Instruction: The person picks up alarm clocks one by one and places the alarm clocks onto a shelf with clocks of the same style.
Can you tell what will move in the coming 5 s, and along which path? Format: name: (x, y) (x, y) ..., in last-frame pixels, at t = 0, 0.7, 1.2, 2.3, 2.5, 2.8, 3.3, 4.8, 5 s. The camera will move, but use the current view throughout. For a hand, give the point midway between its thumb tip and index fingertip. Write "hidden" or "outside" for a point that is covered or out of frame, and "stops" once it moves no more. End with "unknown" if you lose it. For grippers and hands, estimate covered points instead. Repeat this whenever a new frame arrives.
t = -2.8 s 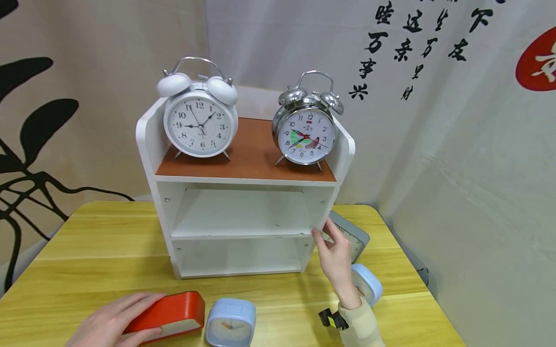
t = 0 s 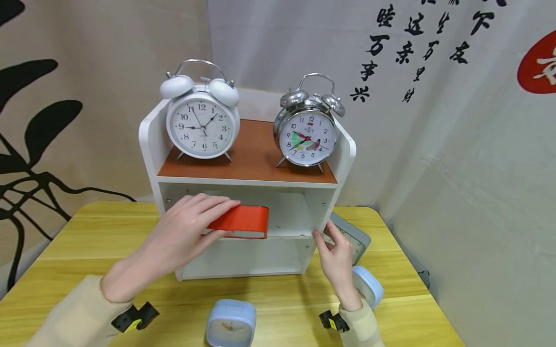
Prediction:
red rectangular alarm clock: (228, 220) (230, 215) (229, 210) (227, 209) (225, 208) (225, 207) (223, 207) (213, 205) (212, 205)
left hand: (229, 218) (234, 211) (234, 207) (227, 201) (225, 200) (226, 199) (225, 196) (213, 193) (213, 193)

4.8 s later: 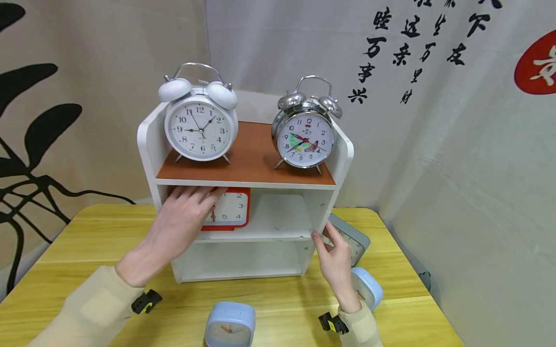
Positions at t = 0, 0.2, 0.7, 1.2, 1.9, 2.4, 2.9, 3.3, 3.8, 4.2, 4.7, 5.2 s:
left hand: (212, 195) (212, 195) (211, 195) (210, 194) (215, 201) (218, 213) (205, 224) (196, 228) (186, 232) (173, 233) (152, 231) (154, 224)

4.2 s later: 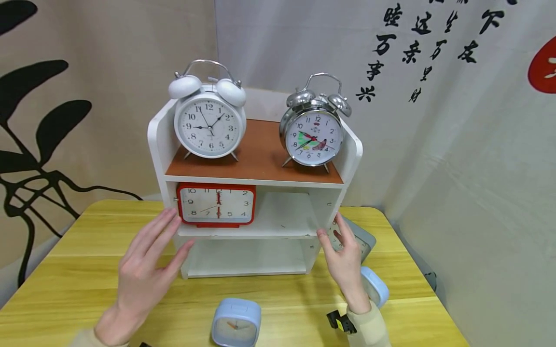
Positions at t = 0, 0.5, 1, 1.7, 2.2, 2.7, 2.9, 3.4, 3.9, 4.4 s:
left hand: (182, 230) (161, 227) (162, 221) (169, 218) (174, 218) stops
right hand: (322, 219) (327, 218) (335, 221) (356, 219) (358, 216) (352, 218) (351, 221) (344, 225) stops

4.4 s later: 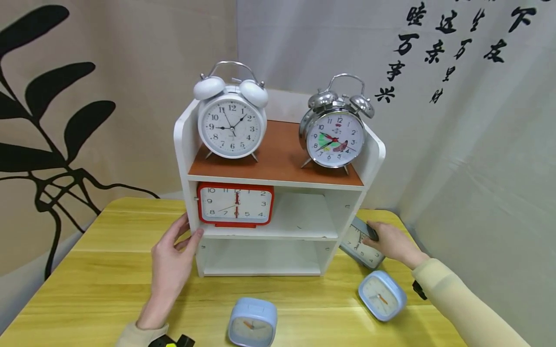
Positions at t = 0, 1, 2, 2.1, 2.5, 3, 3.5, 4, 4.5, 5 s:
gray rectangular alarm clock: (362, 241) (370, 235) (390, 242) (391, 244) (387, 251) (368, 253) (343, 252) (320, 245) (308, 229) (305, 225)
right hand: (359, 232) (370, 229) (395, 239) (395, 240) (389, 245) (374, 249) (350, 249) (328, 241) (316, 227) (311, 222)

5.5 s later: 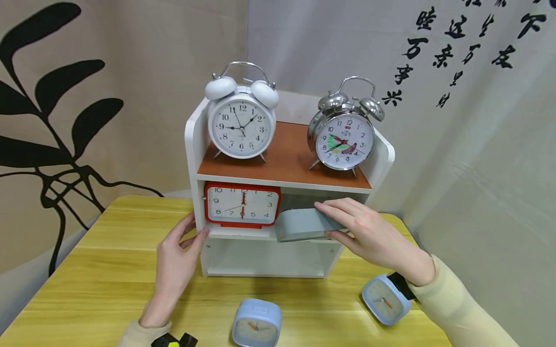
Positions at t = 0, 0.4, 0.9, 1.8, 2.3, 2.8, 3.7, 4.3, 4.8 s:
gray rectangular alarm clock: (314, 224) (312, 223) (311, 220) (310, 216) (310, 216) (314, 216) (317, 213) stops
right hand: (316, 221) (312, 217) (311, 213) (304, 217) (305, 216) (308, 215) (308, 210) (308, 208) (306, 206)

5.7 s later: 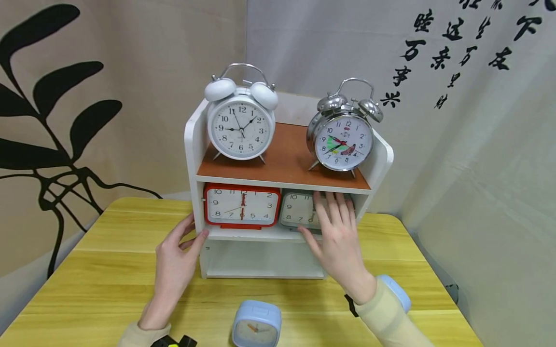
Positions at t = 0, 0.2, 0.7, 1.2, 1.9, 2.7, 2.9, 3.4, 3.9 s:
right hand: (301, 211) (301, 217) (289, 251) (273, 274) (256, 297) (251, 312) stops

